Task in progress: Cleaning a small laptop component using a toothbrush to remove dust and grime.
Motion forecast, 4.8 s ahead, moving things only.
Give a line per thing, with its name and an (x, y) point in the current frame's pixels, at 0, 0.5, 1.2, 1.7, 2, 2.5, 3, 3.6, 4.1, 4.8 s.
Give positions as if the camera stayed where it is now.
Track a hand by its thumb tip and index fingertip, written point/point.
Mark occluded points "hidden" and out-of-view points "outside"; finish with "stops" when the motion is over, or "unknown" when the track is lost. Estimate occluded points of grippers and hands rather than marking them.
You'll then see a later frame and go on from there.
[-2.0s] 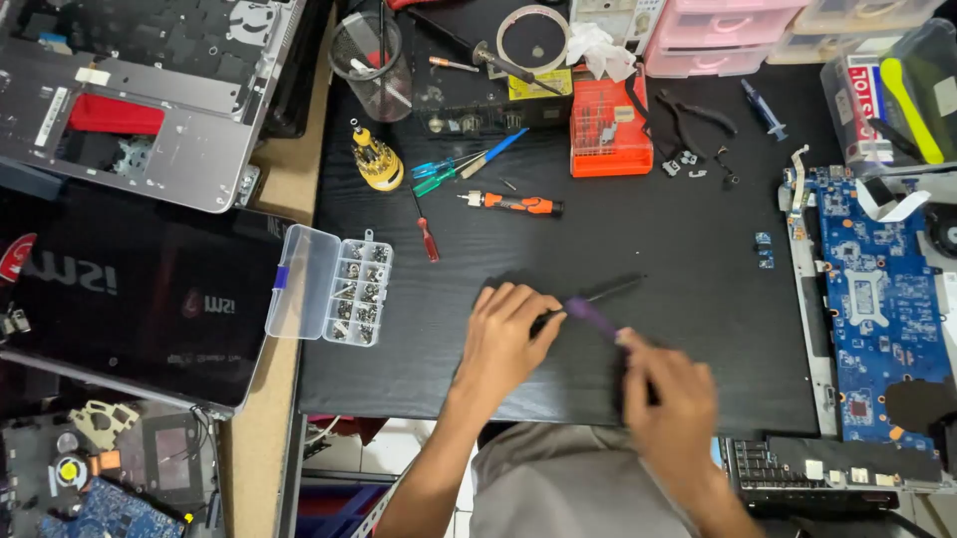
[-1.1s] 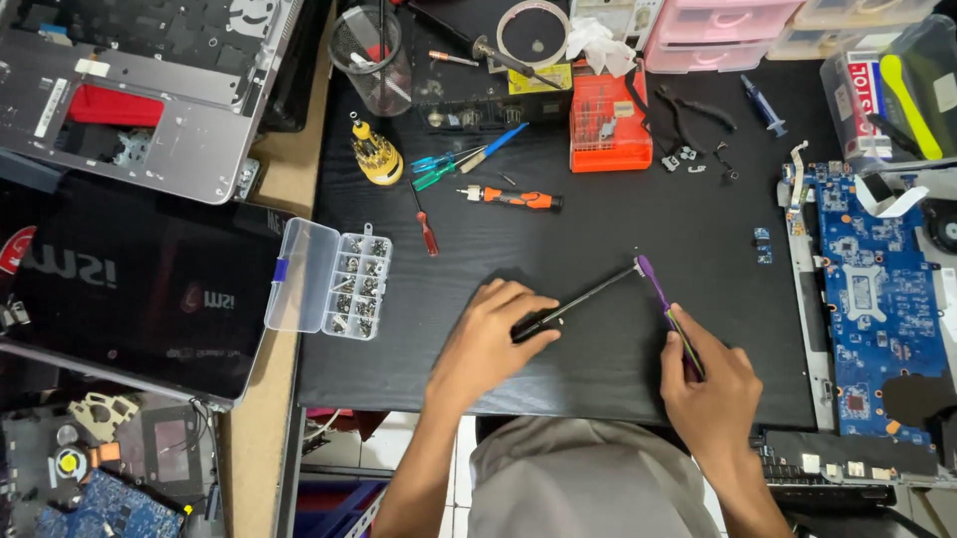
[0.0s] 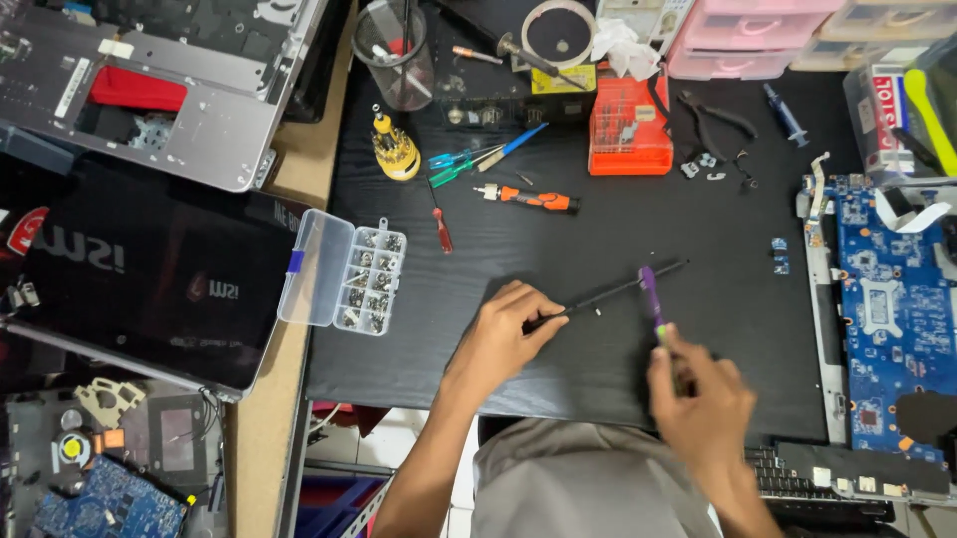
purple toothbrush: (659, 324) (663, 323) (610, 346) (645, 334) (720, 317) (635, 345) (641, 337) (679, 328) (719, 318) (658, 317)
long black laptop speaker bar: (604, 296) (606, 294) (608, 298) (601, 299) (524, 293) (561, 312) (564, 313) (586, 306) (591, 309) (583, 278)
left hand: (564, 319)/(558, 318) (563, 318)/(560, 317) (565, 320)/(561, 319) (561, 317)/(561, 314) (528, 288)/(503, 299) (602, 313)/(606, 290) (586, 324)/(595, 296) (586, 310)/(598, 302) (595, 314)/(600, 298) (571, 290)/(533, 267)
right hand: (664, 353)/(669, 332) (665, 352)/(667, 333) (618, 374)/(619, 351) (649, 364)/(651, 358) (719, 350)/(730, 325) (642, 373)/(648, 346) (653, 364)/(652, 333) (680, 361)/(686, 332) (720, 351)/(728, 323) (673, 349)/(669, 321)

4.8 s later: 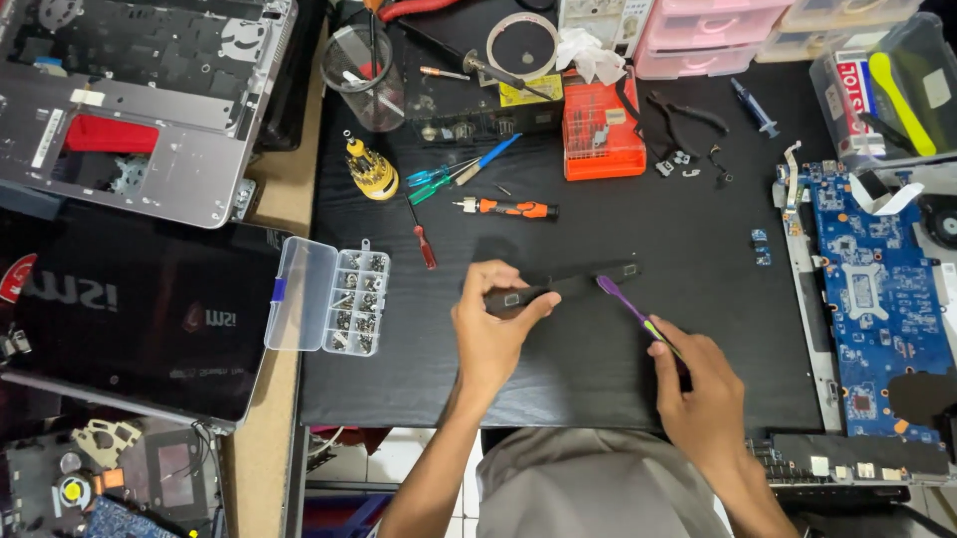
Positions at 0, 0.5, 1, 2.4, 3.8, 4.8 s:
purple toothbrush: (643, 318) (626, 319) (598, 331) (683, 298) (636, 332) (621, 351)
long black laptop speaker bar: (565, 285) (576, 282) (585, 288) (592, 299) (597, 306) (602, 306)
left hand: (555, 298)/(515, 278) (551, 310)/(544, 294) (559, 313)/(557, 304) (562, 320)/(555, 312) (574, 307)/(594, 289) (578, 345)/(571, 328)
right hand: (660, 349)/(654, 321) (647, 348)/(640, 318) (625, 360)/(608, 331) (695, 340)/(694, 302) (652, 357)/(647, 329) (636, 376)/(631, 355)

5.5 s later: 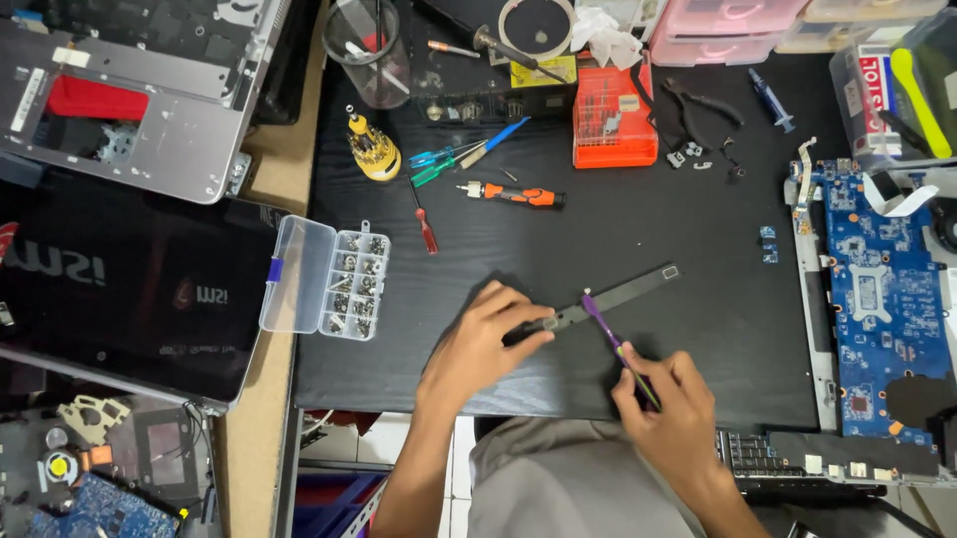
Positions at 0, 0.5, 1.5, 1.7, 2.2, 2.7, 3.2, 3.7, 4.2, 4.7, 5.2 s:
purple toothbrush: (615, 344) (564, 362) (582, 362) (567, 365) (568, 363) (588, 357) (581, 362) (585, 351) (582, 348) (585, 338) (588, 320)
left hand: (551, 335)/(553, 314) (530, 327)/(529, 315) (527, 329)/(524, 318) (526, 329)/(527, 319) (522, 324)/(527, 319) (527, 336)/(527, 323) (531, 332)/(525, 319) (530, 331)/(526, 318) (530, 330)/(522, 319) (530, 328)/(514, 328) (529, 331)/(511, 329)
right hand: (629, 369)/(627, 347) (580, 387)/(572, 363) (592, 387)/(589, 365) (579, 393)/(575, 369) (585, 394)/(578, 368) (598, 384)/(596, 358) (593, 383)/(589, 361) (600, 376)/(595, 353) (602, 373)/(593, 349) (608, 359)/(593, 341) (626, 331)/(591, 320)

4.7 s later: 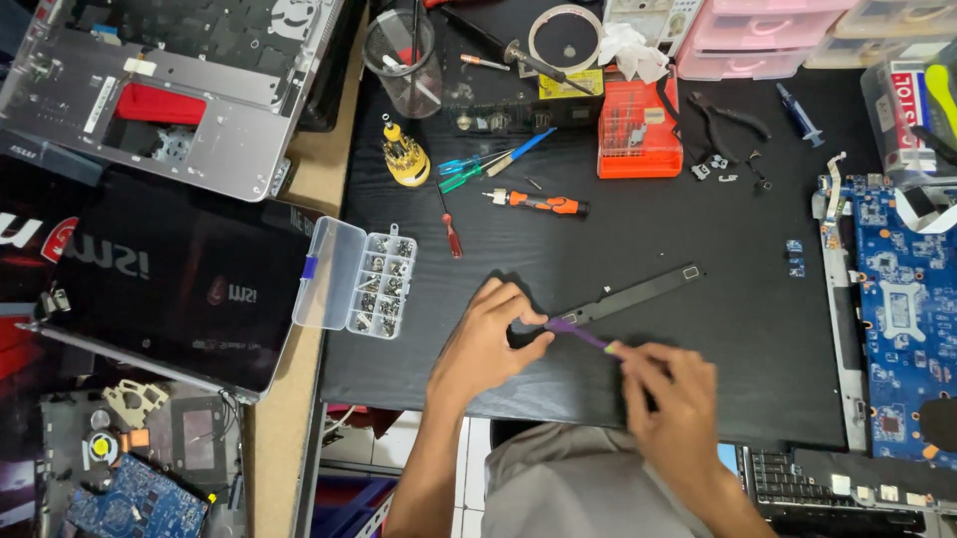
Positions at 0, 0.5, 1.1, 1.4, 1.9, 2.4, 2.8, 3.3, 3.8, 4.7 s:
purple toothbrush: (606, 345) (609, 327) (652, 313) (649, 314) (644, 313) (631, 322) (612, 331) (616, 334) (623, 327) (609, 333)
right hand: (628, 367)/(614, 348) (647, 340)/(612, 327) (691, 336)/(656, 315) (680, 333)/(654, 316) (672, 331)/(651, 315) (661, 335)/(635, 325) (648, 348)/(616, 334) (659, 348)/(624, 332) (666, 342)/(630, 326) (651, 349)/(616, 333)

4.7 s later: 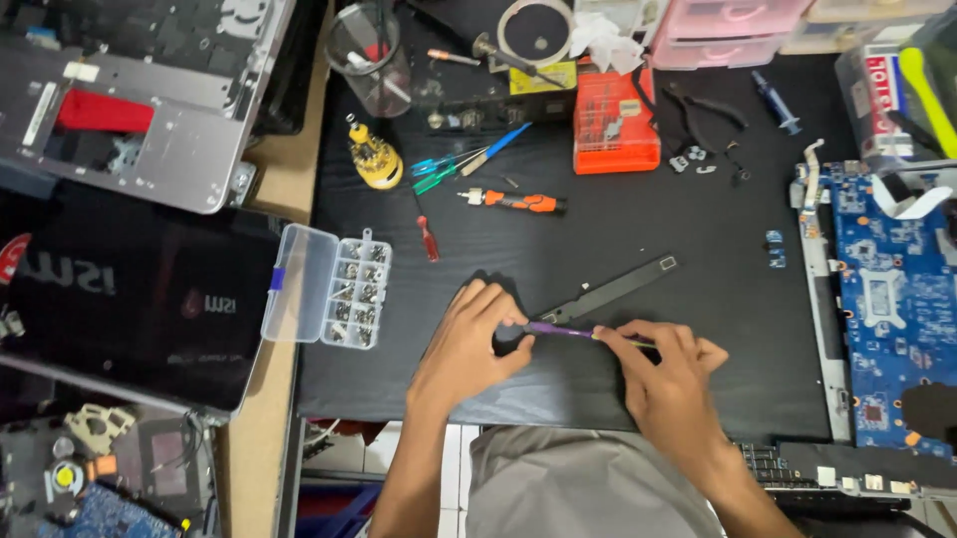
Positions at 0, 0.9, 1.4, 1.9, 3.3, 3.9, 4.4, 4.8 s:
purple toothbrush: (591, 333) (622, 320) (590, 337) (597, 337) (628, 318) (582, 346) (605, 328) (632, 317)
right hand: (633, 347)/(598, 333) (656, 339)/(627, 321) (633, 355)/(595, 335) (637, 348)/(603, 335) (667, 344)/(637, 322) (625, 363)/(587, 344) (644, 347)/(611, 327) (660, 346)/(642, 328)

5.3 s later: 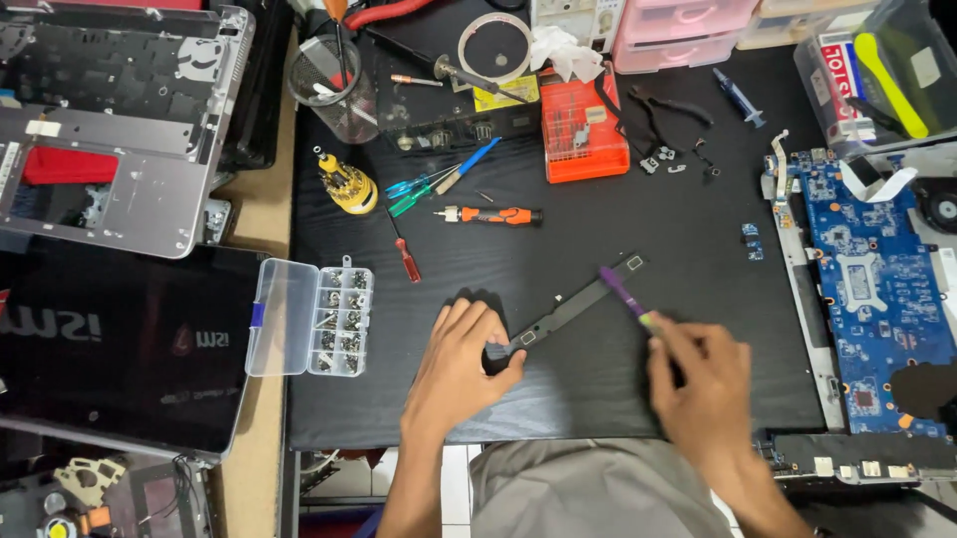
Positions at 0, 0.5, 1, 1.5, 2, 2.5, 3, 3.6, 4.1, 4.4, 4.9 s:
purple toothbrush: (641, 314) (618, 339) (571, 368) (609, 347) (671, 318) (633, 328) (644, 329) (644, 325) (644, 318) (631, 320) (665, 303)
long black laptop speaker bar: (565, 312) (564, 311) (563, 310) (562, 310) (565, 309) (539, 314) stops
left hand: (519, 352)/(495, 350) (511, 350)/(505, 342) (527, 338)/(530, 323) (527, 339)/(528, 323) (549, 333)/(542, 299) (541, 328)/(529, 316) (537, 328)/(528, 322) stops
right hand: (658, 346)/(652, 317) (628, 366)/(629, 340) (585, 394)/(580, 375) (617, 379)/(616, 373) (683, 340)/(684, 320) (652, 352)/(644, 325) (664, 350)/(657, 329) (667, 347)/(656, 326) (664, 346)/(658, 319) (651, 346)/(642, 320) (682, 328)/(680, 305)

